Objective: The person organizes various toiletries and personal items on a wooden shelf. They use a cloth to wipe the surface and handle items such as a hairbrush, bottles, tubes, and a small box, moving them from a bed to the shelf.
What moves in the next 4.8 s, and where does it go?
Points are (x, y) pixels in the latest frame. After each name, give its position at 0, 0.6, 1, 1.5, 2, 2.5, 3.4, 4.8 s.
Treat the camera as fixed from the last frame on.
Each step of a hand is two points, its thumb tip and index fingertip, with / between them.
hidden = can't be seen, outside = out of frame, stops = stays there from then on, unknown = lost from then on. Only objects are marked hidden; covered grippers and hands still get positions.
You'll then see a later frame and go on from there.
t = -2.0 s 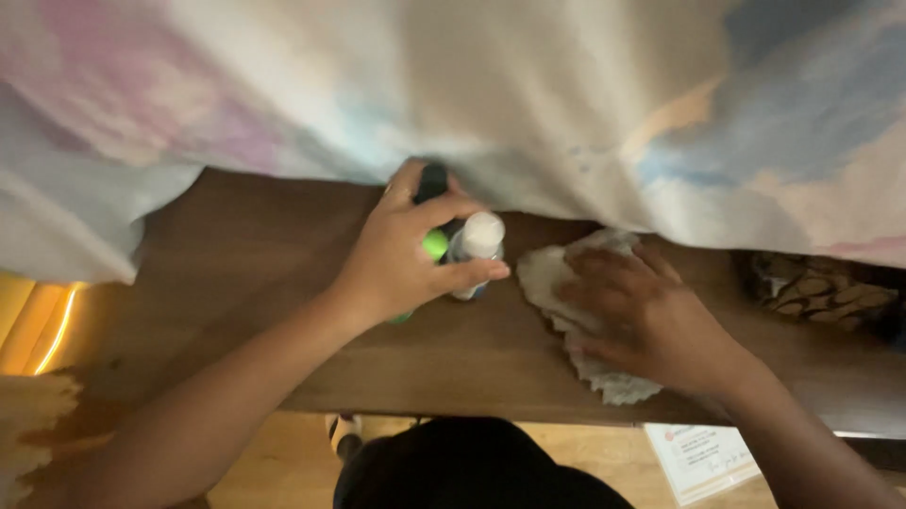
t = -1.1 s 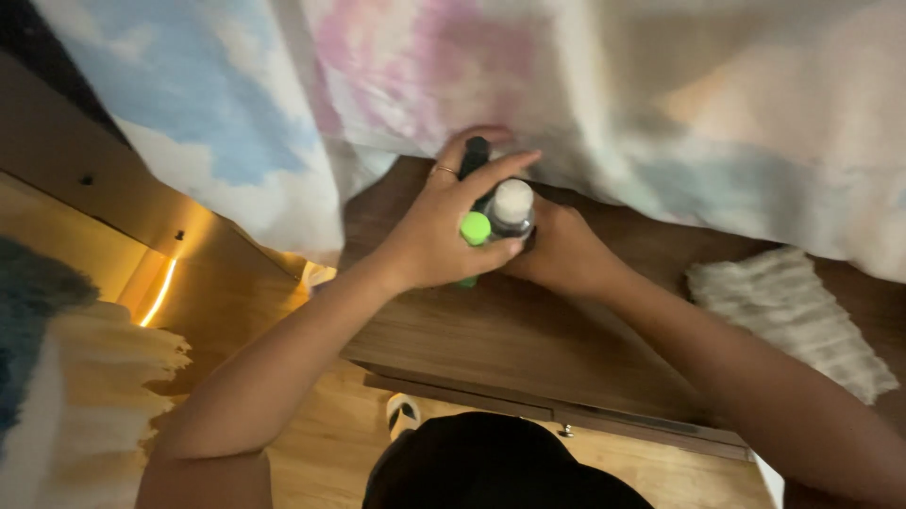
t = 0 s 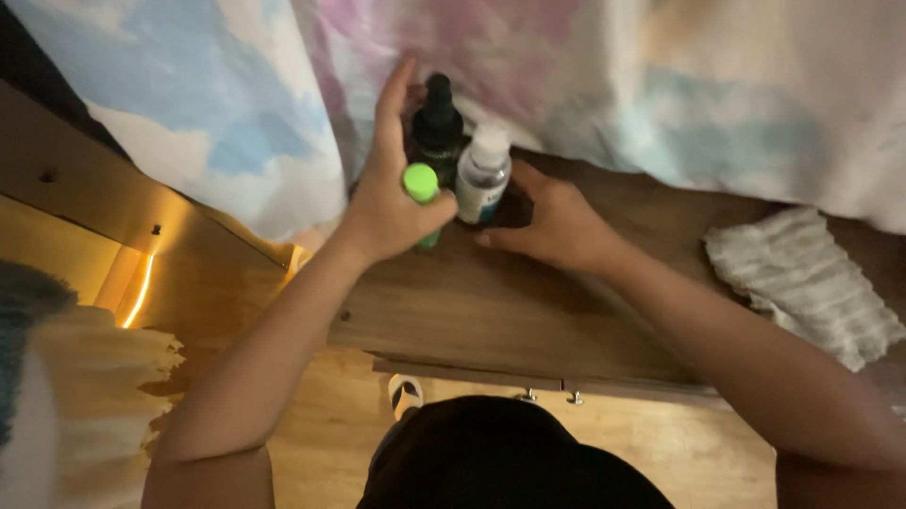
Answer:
off-white cleaning cloth: (804, 287) (790, 289) (718, 311) (675, 331) (600, 275) (600, 275) (603, 247) outside
green bottle with lime cap: (422, 198) (424, 206) (424, 206) (424, 206) (424, 206) (411, 179) (406, 178) hidden
dark pump bottle: (437, 130) (438, 131) (438, 131) (438, 131) (438, 131) (423, 113) (421, 122) hidden
clear mouthwash bottle: (483, 175) (486, 175) (486, 175) (486, 175) (486, 175) (460, 160) (473, 143) hidden
left hand: (448, 194)/(406, 67) (456, 281)/(394, 194) (645, 317)/(647, 255) (624, 328)/(606, 261) (431, 239)/(366, 147) (436, 217)/(396, 99) (384, 274)/(321, 193) outside
right hand: (485, 243)/(492, 169) (763, 292)/(780, 237) (688, 352)/(684, 274) (663, 367)/(627, 305) (541, 284)/(539, 183) (451, 218)/(450, 169) (564, 334)/(548, 238) outside

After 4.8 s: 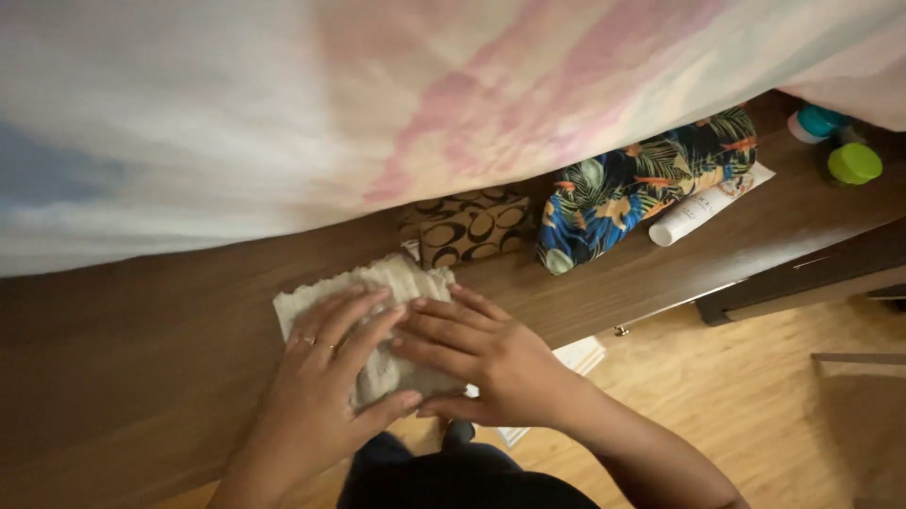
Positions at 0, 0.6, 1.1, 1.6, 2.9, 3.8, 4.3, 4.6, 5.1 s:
off-white cleaning cloth: (371, 322) (363, 332) (441, 381) (657, 256) (737, 211) (738, 207) (706, 208) (458, 471) outside
white tube with orange logo: (711, 204) (711, 204) (711, 204) (721, 180) (823, 173) (844, 220) (871, 264) (583, 446) (21, 424)
small blue jar: (813, 123) (813, 123) (813, 123) hidden (851, 107) (841, 138) (899, 177) (509, 354) outside
jar with lime green lid: (854, 164) (854, 164) (854, 164) hidden (857, 148) (857, 168) (818, 224) (657, 265) (161, 391)
pink spray bottle with white top: hidden hidden hidden hidden outside (891, 165) (877, 210) (699, 254) (191, 380)
lip gloss with pink cap: hidden hidden hidden hidden (879, 127) (885, 122) (791, 153) (678, 173) (424, 219)
left hand: (416, 400)/(400, 311) (388, 406)/(396, 336) (422, 422)/(410, 388) (716, 246)/(719, 207) (788, 175)/(800, 154) (794, 204)/(801, 183) (862, 241)/(840, 246) (513, 412)/(539, 415) outside
right hand: (426, 407)/(397, 341) (408, 405)/(398, 354) (674, 342)/(671, 300) (797, 138)/(789, 113) (874, 198)/(865, 133) (851, 198)/(843, 146) (864, 208)/(856, 159) unknown

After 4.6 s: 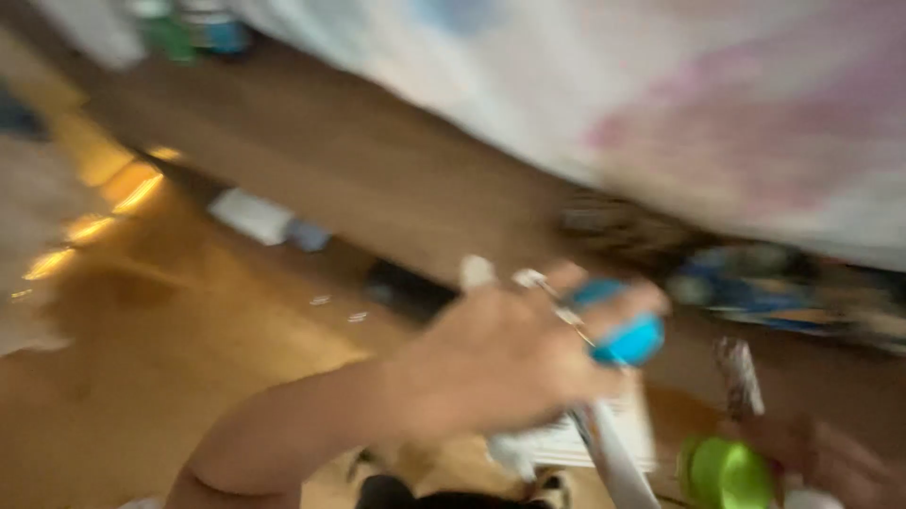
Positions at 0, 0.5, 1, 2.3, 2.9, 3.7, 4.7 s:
off-white cleaning cloth: (503, 382) (209, 188) (224, 127) (84, 83) (112, 56) (375, 133) (368, 153)
white tube with orange logo: (612, 450) (301, 150) (315, 121) (217, 68) (217, 68) (228, 130) (191, 61)
small blue jar: (619, 322) (269, 90) (297, 59) (302, 85) stops
jar with lime green lid: (794, 438) (356, 175) (312, 135) (162, 25) stops
pink spray bottle with white top: (844, 455) (400, 193) (354, 155) (308, 54) (249, 24) stops
lip gloss with pink cap: (868, 382) (605, 234) (382, 108) (303, 91) stops
left hand: (578, 377)/(598, 392) (266, 165)/(283, 138) (278, 118)/(305, 106) (148, 107)/(150, 90) (159, 120)/(171, 81) (243, 166)/(266, 137) (268, 100)/(271, 17)

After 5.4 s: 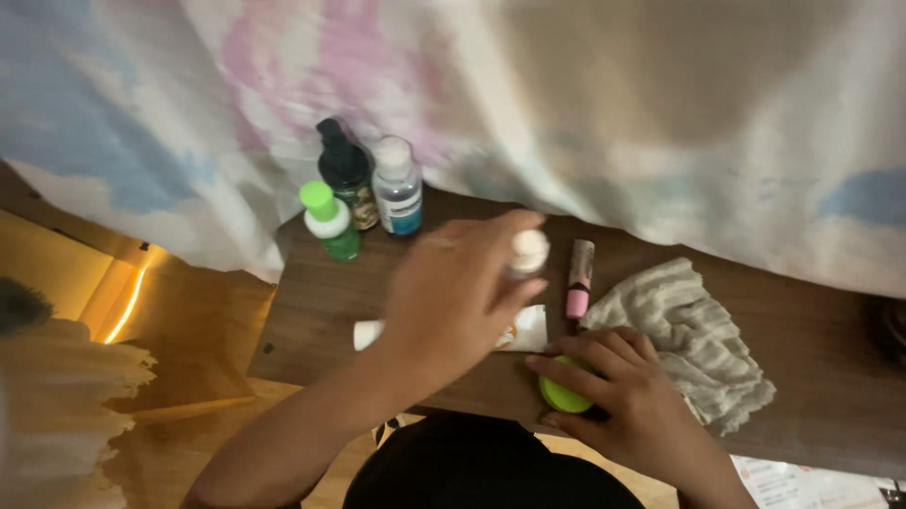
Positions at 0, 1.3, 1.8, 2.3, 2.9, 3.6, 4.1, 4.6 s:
white tube with orange logo: (510, 329) (450, 319) (454, 312) (458, 306) (421, 325) (419, 277) (349, 279) (341, 283)
small blue jar: (491, 243) (491, 243) (491, 243) (492, 243) (511, 258) (459, 311) (430, 309) (438, 327)
jar with lime green lid: (566, 385) (524, 284) (452, 220) (460, 217) (460, 217) (460, 217) (459, 215) (488, 288)
pink spray bottle with white top: (524, 260) (386, 219) stops
left hand: (535, 284)/(524, 212) (432, 323)/(421, 286) (429, 327)/(433, 296) (432, 325)/(436, 290) (398, 346)/(388, 295) (470, 363)/(432, 274) (451, 347)/(407, 279) (450, 374)/(418, 291)
right hand: (546, 421)/(534, 363) (524, 321)/(508, 243) (447, 256)/(443, 189) (472, 266)/(457, 182) (495, 287)/(479, 206) (478, 355)/(436, 268) (472, 249)/(453, 183) (502, 325)/(459, 260)

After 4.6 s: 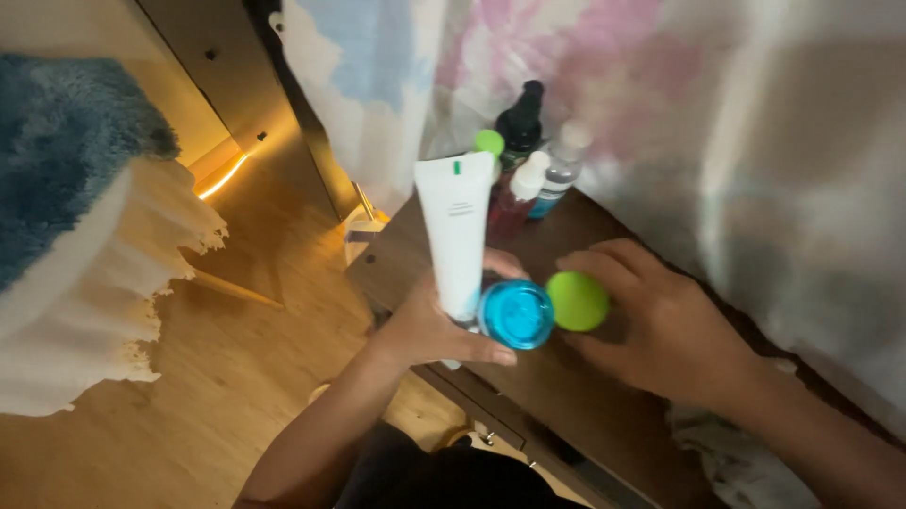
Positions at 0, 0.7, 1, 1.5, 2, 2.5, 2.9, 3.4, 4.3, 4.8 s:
white tube with orange logo: (457, 233) (148, 215) (42, 131) (50, 55) outside outside outside outside outside outside
small blue jar: (515, 314) (169, 229) (80, 147) (95, 36) outside outside outside stops
jar with lime green lid: (576, 301) (197, 249) (139, 158) outside outside outside outside outside stops
left hand: (508, 360)/(513, 274) (163, 275)/(177, 197) (85, 178)/(85, 122) (107, 65)/(91, 31) outside outside outside outside outside outside
right hand: (574, 341)/(564, 264) (193, 292)/(227, 207) (134, 196)/(171, 139) (89, 28)/outside outside outside outside outside outside outside

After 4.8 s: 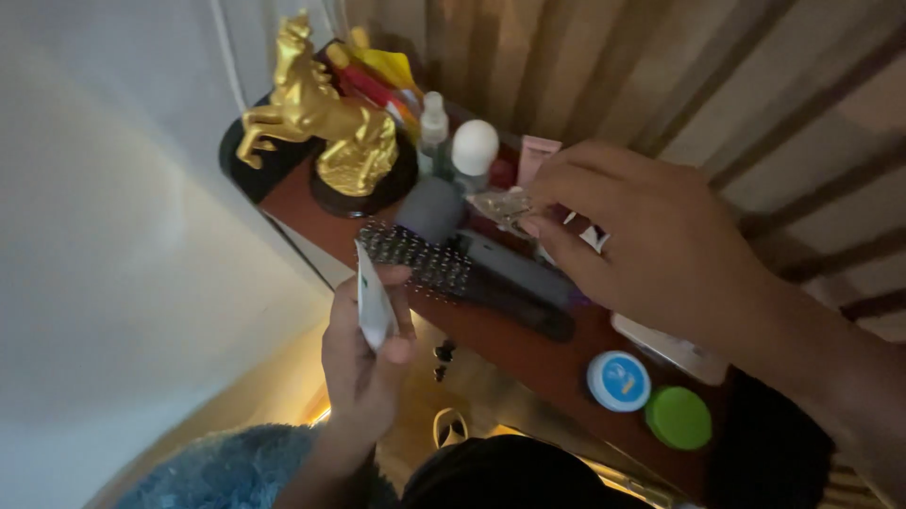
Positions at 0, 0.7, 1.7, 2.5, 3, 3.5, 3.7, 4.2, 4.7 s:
white tube with orange logo: (374, 300) (457, 313) outside (855, 339) (854, 348) (857, 330) (846, 341) (834, 325) (834, 334)
small clear trinket packet: (503, 208) (552, 232) (581, 246) stops
slim beige tube: (761, 306) (761, 306) (761, 306) (761, 306) (761, 306) (761, 306) (761, 306) (692, 310) (697, 314)
left hand: (410, 336)/(399, 276) (478, 341)/(461, 286) (868, 423)/(849, 306) (663, 381)/(667, 352) (652, 377)/(661, 336) (644, 398)/(653, 340) (657, 390)/(669, 329) (635, 348)/(670, 307) (646, 300)/(644, 296)
right hand: (535, 232)/(541, 207) (580, 260)/(572, 244) outside (846, 323)/outside (805, 335)/outside (785, 326)/outside (772, 346)/outside (777, 326)/outside (778, 337)/(888, 271)

